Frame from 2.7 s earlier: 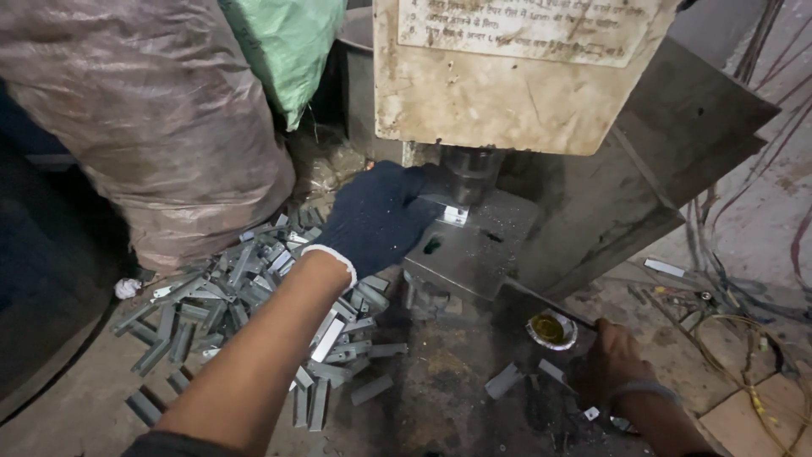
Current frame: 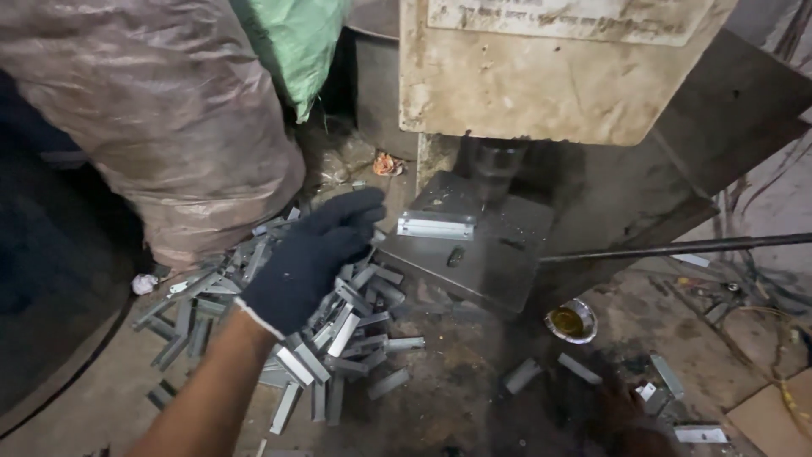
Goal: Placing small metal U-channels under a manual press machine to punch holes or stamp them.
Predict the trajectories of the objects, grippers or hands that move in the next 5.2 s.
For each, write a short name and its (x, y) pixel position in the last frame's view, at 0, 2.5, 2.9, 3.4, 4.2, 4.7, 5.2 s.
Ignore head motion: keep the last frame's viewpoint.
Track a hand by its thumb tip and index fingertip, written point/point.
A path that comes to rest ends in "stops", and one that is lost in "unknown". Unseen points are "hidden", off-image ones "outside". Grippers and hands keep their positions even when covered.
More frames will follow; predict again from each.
long metal press lever: (679, 248) (679, 248) (679, 248) (679, 248) (662, 275) stops
small metal U-channel: hidden hidden (536, 287) (482, 228) (474, 226) (472, 227) (465, 224)
small metal U-channel: hidden (524, 438) (635, 325) (642, 339) hidden hidden hidden
left hand: (361, 233)/(377, 200) (471, 417)/(473, 395) (520, 291)/(515, 286) (486, 219)/(459, 226) (480, 249)/(454, 236) (476, 246)/(449, 237) (464, 236)/(445, 224)
right hand: outside/(584, 434) (569, 447)/(570, 424) (621, 340)/(616, 322) (621, 336)/(602, 328) (670, 304)/(723, 263) (663, 315)/(719, 271) (659, 324)/(723, 275)

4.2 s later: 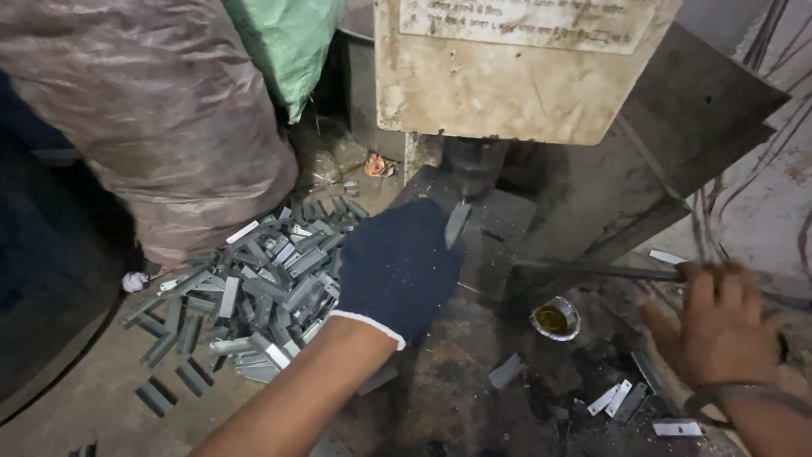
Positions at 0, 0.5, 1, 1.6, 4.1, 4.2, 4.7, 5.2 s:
long metal press lever: (641, 274) (643, 274) (645, 278) (641, 280) (654, 247) stops
small metal U-channel: (457, 225) (454, 226) (448, 222) (441, 213) hidden hidden hidden hidden
small metal U-channel: hidden hidden hidden hidden hidden hidden (524, 337) (442, 217)
left hand: (462, 247)/(437, 234) (458, 244)/(433, 236) (447, 234)/(429, 223) (428, 210)/(424, 198) (431, 419)/(427, 402) (456, 420)/(453, 403) (492, 350)/(485, 339) (423, 229)/(412, 217)
right hand: (649, 303)/(699, 263) (643, 314)/(695, 271) (640, 322)/(699, 275) (632, 332)/(691, 278) (621, 444)/(622, 430) (605, 437)/(604, 426) (564, 399)/(567, 403) (608, 305)/(615, 285)

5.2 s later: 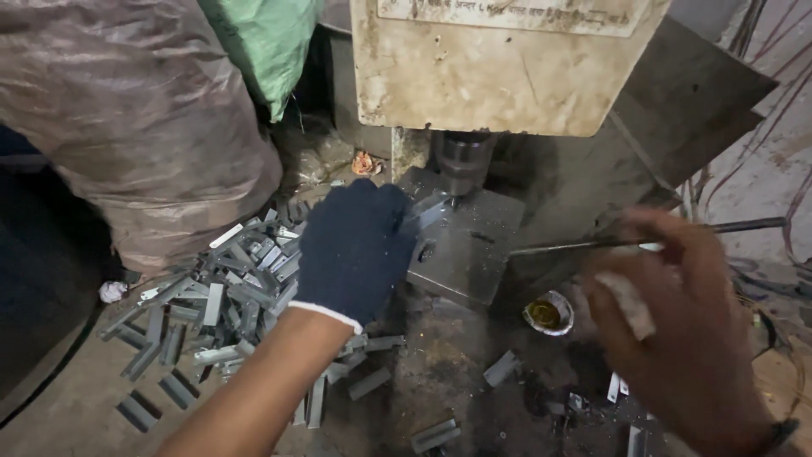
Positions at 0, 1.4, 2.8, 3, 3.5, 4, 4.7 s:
long metal press lever: (628, 239) (605, 280) (572, 293) (570, 293) (568, 295) (568, 294) (629, 244)
small metal U-channel: (428, 211) (430, 204) (437, 199) (436, 201) (436, 199) (434, 200) (448, 222)
left hand: (409, 224)/(397, 212) (403, 195)/(394, 182) (418, 195)/(410, 178) (415, 194)/(406, 179) (415, 192)/(407, 182) (415, 190)/(422, 169) (442, 235)/(436, 228)
right hand: (596, 294)/(603, 274) (601, 331)/(648, 268) (573, 351)/(610, 289) (574, 347)/(608, 289) (572, 359)/(598, 295) (580, 353)/(607, 300) (637, 272)/(677, 238)

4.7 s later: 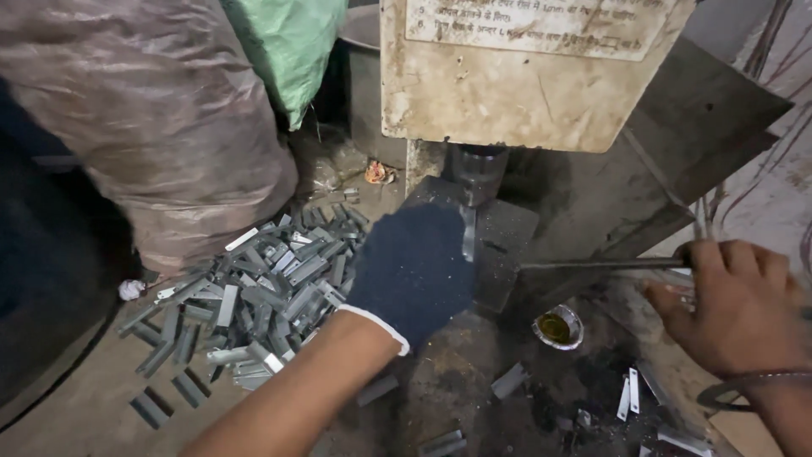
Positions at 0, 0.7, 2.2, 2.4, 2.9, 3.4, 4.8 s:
long metal press lever: (647, 264) (579, 316) (653, 260) (646, 257) (653, 263) (660, 259) (660, 262)
small metal U-channel: (468, 235) (456, 217) (452, 225) (472, 236) (461, 233) (443, 250) (459, 231)
left hand: (462, 248)/(456, 241) (434, 219)/(433, 202) (432, 232)/(435, 216) (466, 263)/(457, 258) (456, 252)/(433, 250) (433, 240)/(444, 226) (440, 251)/(425, 212)
right hand: (655, 293)/(697, 260) (579, 370)/(598, 318) (681, 292)/(709, 259) (671, 290)/(704, 251) (666, 295)/(704, 258) (656, 299)/(694, 252) (644, 310)/(678, 250)

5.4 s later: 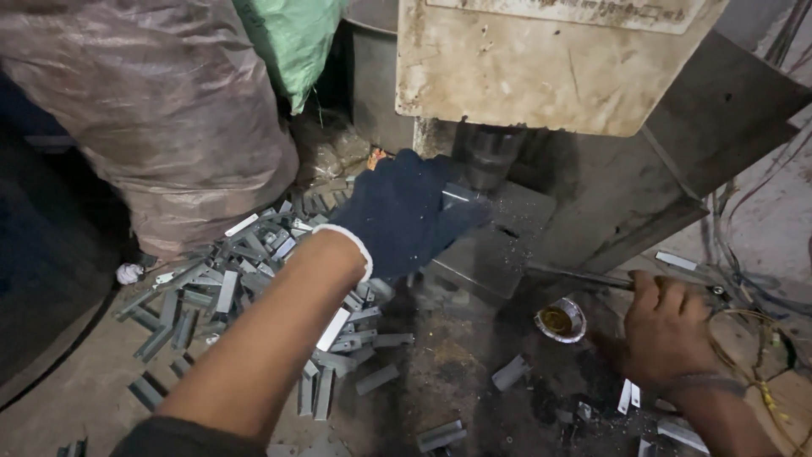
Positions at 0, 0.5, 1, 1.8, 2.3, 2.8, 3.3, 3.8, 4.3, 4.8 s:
long metal press lever: (619, 282) (612, 284) (612, 284) (593, 290) (587, 297) (573, 295) (569, 301) (563, 302) stops
left hand: (479, 225)/(436, 193) (450, 216)/(443, 177) (455, 214)/(454, 171) (448, 215)/(438, 182) (450, 217)/(437, 190) (441, 221)/(422, 198) (447, 216)/(426, 206) (431, 206)/(436, 183) (451, 216)/(428, 204) (449, 214)/(423, 206)
right hand: (593, 340)/(645, 277) (585, 340)/(638, 274) (589, 343)/(635, 273) (585, 348)/(618, 283) (584, 356)/(604, 307) (579, 343)/(599, 291) (572, 354)/(589, 306) (566, 354)/(582, 301) (572, 343)/(584, 304) (568, 342)/(580, 307)

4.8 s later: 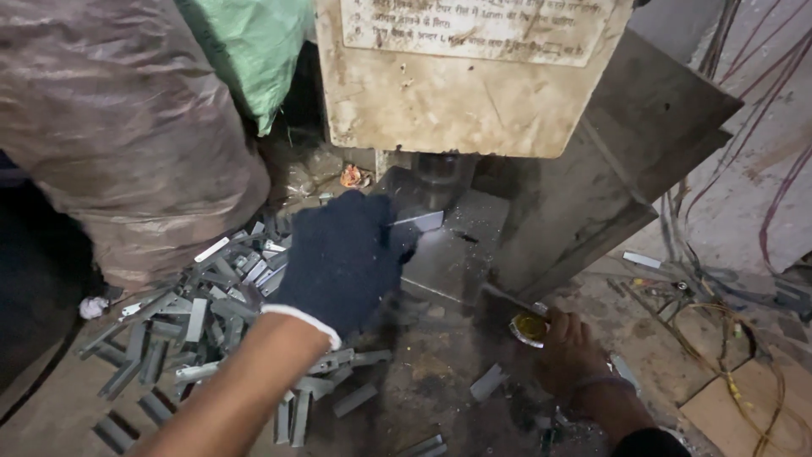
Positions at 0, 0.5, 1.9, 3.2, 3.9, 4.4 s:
long metal press lever: (533, 311) (605, 280) (617, 250) (576, 298) (557, 304) (544, 310)
left hand: (408, 232)/(383, 225) (409, 232)/(384, 230) (428, 246)/(412, 189) (424, 235)/(421, 189) (430, 229)/(421, 198) (431, 226)/(420, 200)
right hand: (542, 349)/(552, 314) (613, 312)/(634, 276) (632, 302)/(661, 263) (566, 351)/(610, 286) (558, 355)/(588, 316) (551, 358)/(573, 310)

